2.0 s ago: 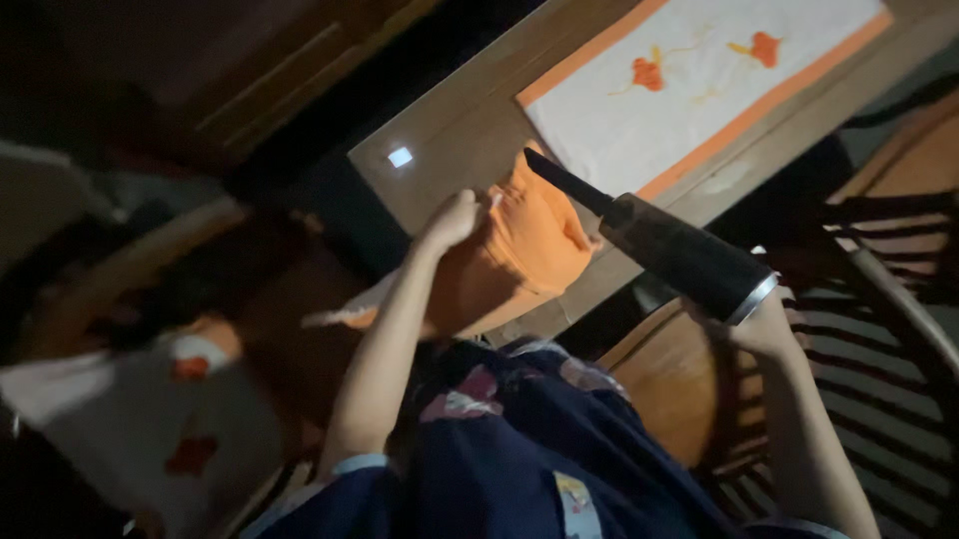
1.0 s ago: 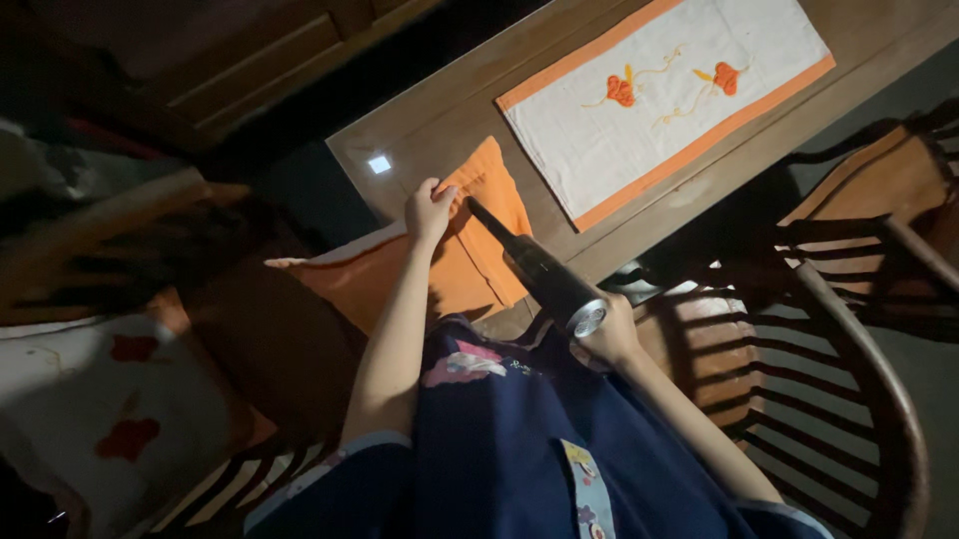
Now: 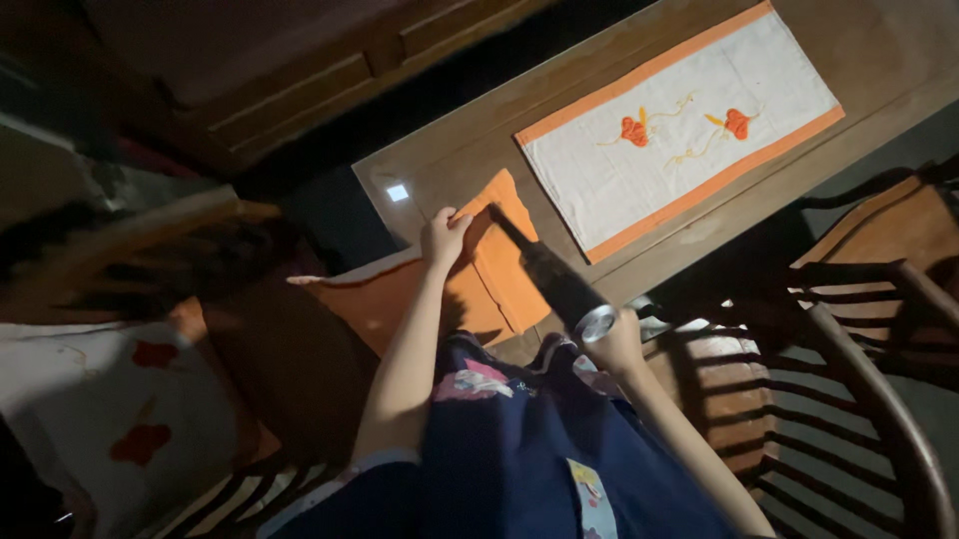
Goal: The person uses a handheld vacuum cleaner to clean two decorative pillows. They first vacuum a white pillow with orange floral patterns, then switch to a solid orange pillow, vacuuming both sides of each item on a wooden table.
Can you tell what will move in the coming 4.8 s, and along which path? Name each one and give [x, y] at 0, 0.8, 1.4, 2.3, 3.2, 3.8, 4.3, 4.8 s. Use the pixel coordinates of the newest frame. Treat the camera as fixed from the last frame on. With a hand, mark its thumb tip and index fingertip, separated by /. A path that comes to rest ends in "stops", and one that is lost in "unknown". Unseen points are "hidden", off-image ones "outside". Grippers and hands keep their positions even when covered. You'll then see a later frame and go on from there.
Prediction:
orange pillow with white front: [447, 275] [439, 284] [441, 287] [437, 279] [439, 274] [436, 280] [433, 287] [427, 283]
black handheld vacuum cleaner: [560, 286] [561, 279] [563, 280] [562, 297] [526, 318] [523, 314] [542, 297] [546, 317]
left hand: [469, 216]/[456, 212] [441, 227]/[429, 231] [445, 228]/[430, 225] [440, 230]/[429, 234] [443, 220]/[431, 216] [441, 226]/[429, 227] [446, 232]/[436, 225] [434, 229]/[420, 215]
right hand: [580, 327]/[591, 320] [563, 317]/[575, 311] [559, 318]/[569, 307] [562, 332]/[573, 316] [550, 356]/[553, 322] [557, 348]/[554, 318] [557, 343]/[571, 335] [566, 360]/[570, 336]

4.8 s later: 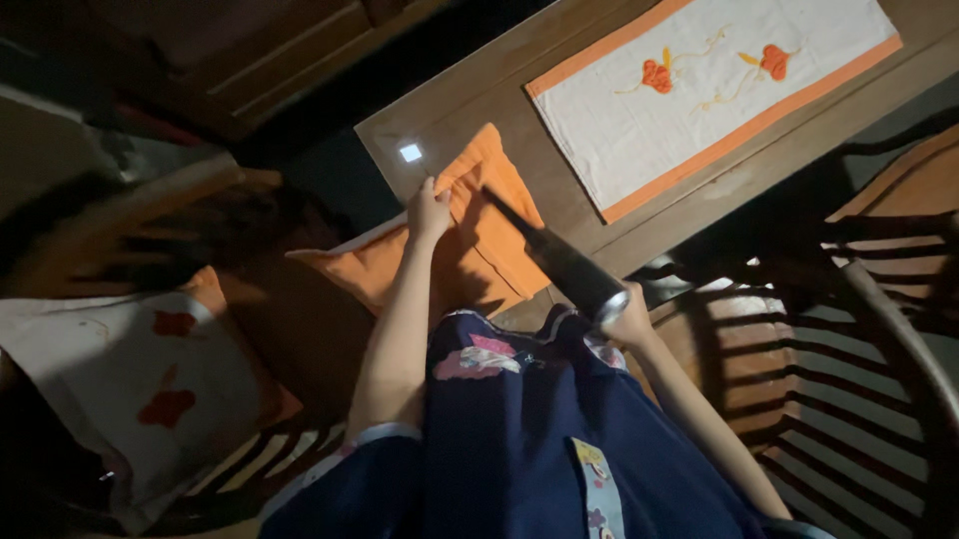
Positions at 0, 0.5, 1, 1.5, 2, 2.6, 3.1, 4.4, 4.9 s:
orange pillow with white front: [447, 244] [441, 228] [450, 243] [517, 201] [505, 187] [502, 153] [503, 151] [516, 143] [493, 135]
black handheld vacuum cleaner: [569, 271] [575, 256] [623, 298] [638, 189] [486, 145] [513, 253] [500, 220] [465, 239] [450, 236]
left hand: [449, 188]/[433, 174] [469, 182]/[432, 160] [492, 202]/[467, 197] [437, 183]/[438, 171] [414, 203]/[403, 177] [418, 126]/[412, 134] [417, 125]/[414, 132] [443, 126]/[432, 120] [426, 92]/[421, 93]
right hand: [592, 313]/[596, 289] [571, 290]/[579, 280] [607, 332]/[617, 324] [619, 235]/[622, 223] [492, 185]/[507, 164] [513, 289]/[529, 267] [494, 263]/[516, 251] [470, 280]/[490, 253] [462, 274]/[477, 259]

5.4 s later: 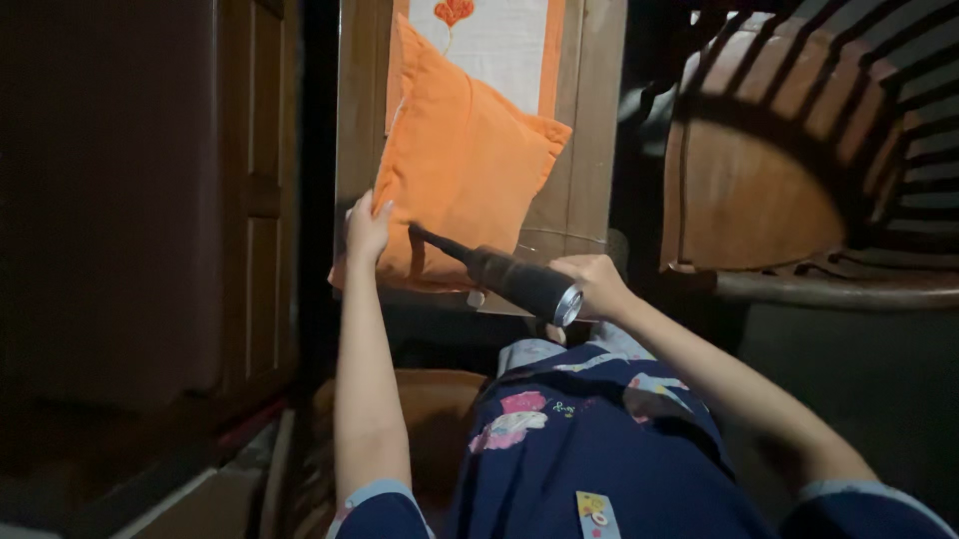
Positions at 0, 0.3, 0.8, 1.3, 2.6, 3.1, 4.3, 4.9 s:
orange pillow with white front: [462, 169] [461, 172] [466, 180] [462, 186] [462, 194] [461, 188] [469, 185] [474, 191]
black handheld vacuum cleaner: [518, 281] [526, 263] [521, 286] [530, 301] [539, 233] [535, 251] [548, 245] [542, 223]
left hand: [390, 203]/[376, 190] [382, 209]/[371, 196] [375, 210]/[366, 201] [363, 213]/[359, 214] [367, 218]/[364, 219] [367, 211]/[365, 212] [395, 224]/[394, 223] [404, 226]/[403, 225]
right hand: [556, 301]/[552, 277] [551, 294]/[553, 267] [554, 299]/[548, 281] [567, 304]/[563, 285] [561, 260]/[564, 241] [559, 274]/[558, 253] [582, 262]/[580, 240] [570, 246]/[569, 215]

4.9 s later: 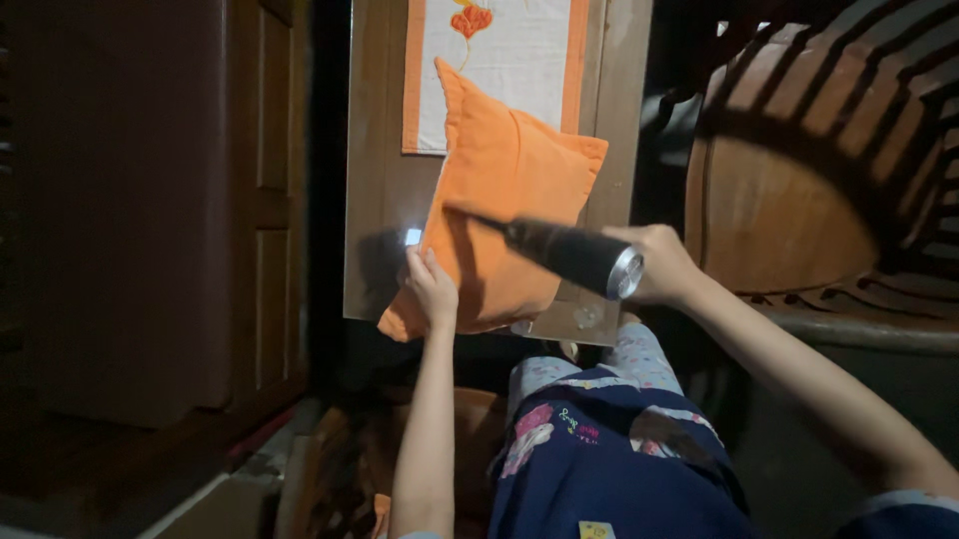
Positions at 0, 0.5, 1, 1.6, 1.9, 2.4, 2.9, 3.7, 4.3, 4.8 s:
orange pillow with white front: [499, 214] [503, 216] [500, 211] [498, 227] [504, 235] [505, 251] [506, 253] [504, 248] stops
black handheld vacuum cleaner: [569, 255] [581, 210] [571, 191] [581, 220] [578, 224] [585, 256] [590, 249] [606, 260] [592, 280] [607, 284]
left hand: [428, 251]/[427, 249] [431, 255]/[430, 254] [429, 251]/[427, 252] [450, 156]/[436, 155] [448, 184]/[438, 187] [435, 218]/[433, 217] [430, 226]/[427, 225] [408, 238]/[415, 243] [412, 234]/[417, 235] [412, 229]/[417, 233]
right hand: [599, 279]/[597, 247] [609, 248]/[609, 209] [594, 225]/[603, 195] [609, 256]/[605, 216] [614, 252]/[619, 221] [628, 274]/[623, 247] [634, 277]/[625, 241] [644, 289]/[650, 266] [634, 303]/[634, 277] [644, 304]/[647, 280]

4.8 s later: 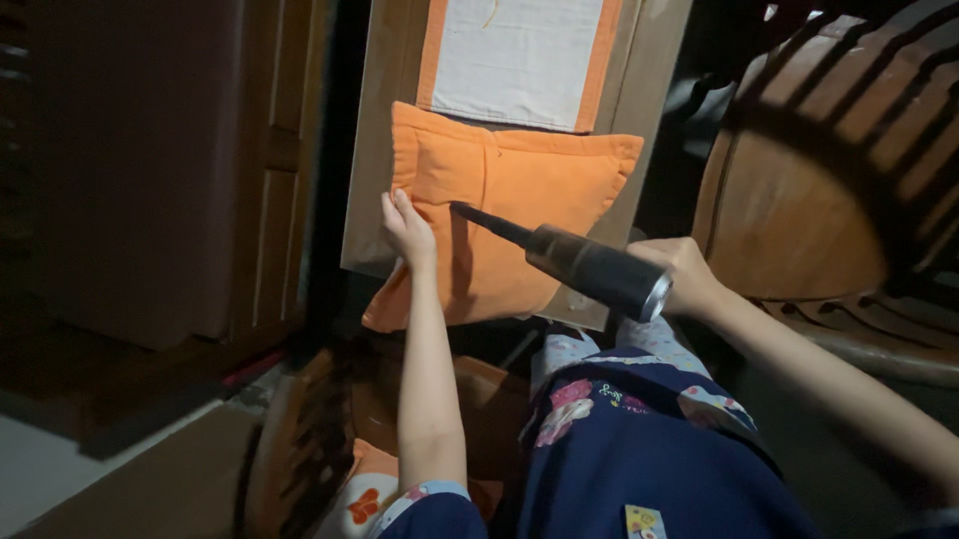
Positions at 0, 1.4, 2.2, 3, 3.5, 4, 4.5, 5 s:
orange pillow with white front: [496, 219] [492, 225] [497, 226] [496, 221] [513, 227] [557, 200] [567, 195] [568, 181]
black handheld vacuum cleaner: [592, 269] [588, 235] [576, 219] [610, 301] [790, 191] [787, 173] [666, 135] [457, 131]
left hand: [398, 192]/[403, 197] [397, 198]/[402, 203] [403, 204]/[405, 203] [399, 201]/[407, 206] [424, 222]/[439, 230] [477, 257]/[489, 241] [594, 247]/[522, 226] [596, 222]/[534, 204]
right hand: [626, 294]/[633, 270] [596, 280]/[602, 242] [581, 267]/[594, 227] [637, 329]/[636, 301] [756, 238]/[774, 224] [774, 223]/[786, 210] [684, 172]/[687, 157] [465, 159]/[488, 149]

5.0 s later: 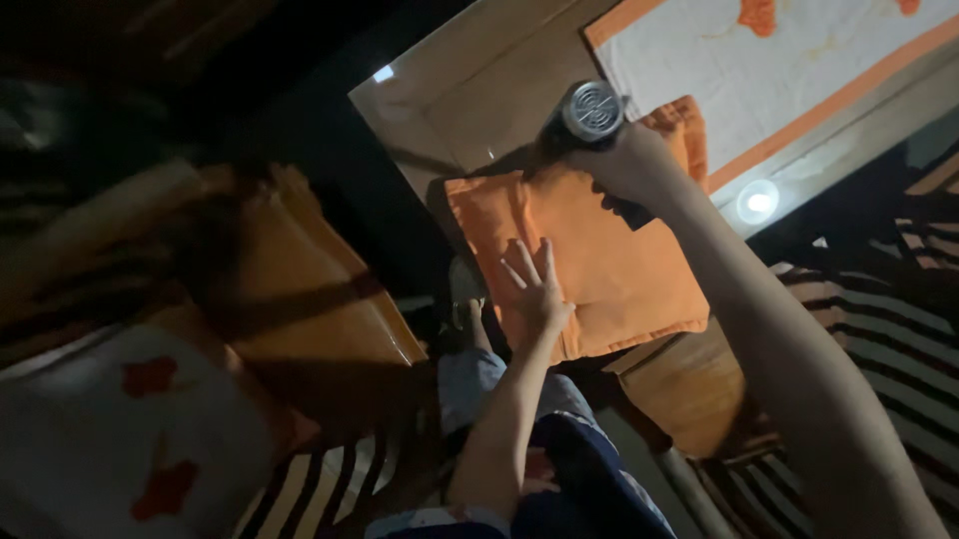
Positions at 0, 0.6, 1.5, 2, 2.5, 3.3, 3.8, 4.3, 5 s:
orange pillow with white front: [587, 252] [589, 242] [586, 238] [592, 244] [591, 246] [572, 251] [574, 259] [576, 262] [563, 260]
black handheld vacuum cleaner: [581, 123] [579, 137] [575, 180] [580, 241] [555, 281] [550, 307] [545, 330] [528, 359] [559, 379]
left hand: [572, 305]/[543, 240] [574, 303]/[548, 241] [571, 305]/[538, 243] [555, 287]/[522, 242] [552, 290]/[522, 241] [522, 296]/[496, 244] [514, 300]/[488, 244] [509, 305]/[484, 250] [483, 317]/[455, 301]
right hand: [561, 159]/[583, 169] [567, 167]/[593, 175] [566, 214]/[594, 208] [575, 279]/[607, 260] [564, 320]/[590, 293] [545, 350]/[572, 321] [547, 378]/[571, 344] [540, 405]/[560, 379] [562, 429]/[587, 390]

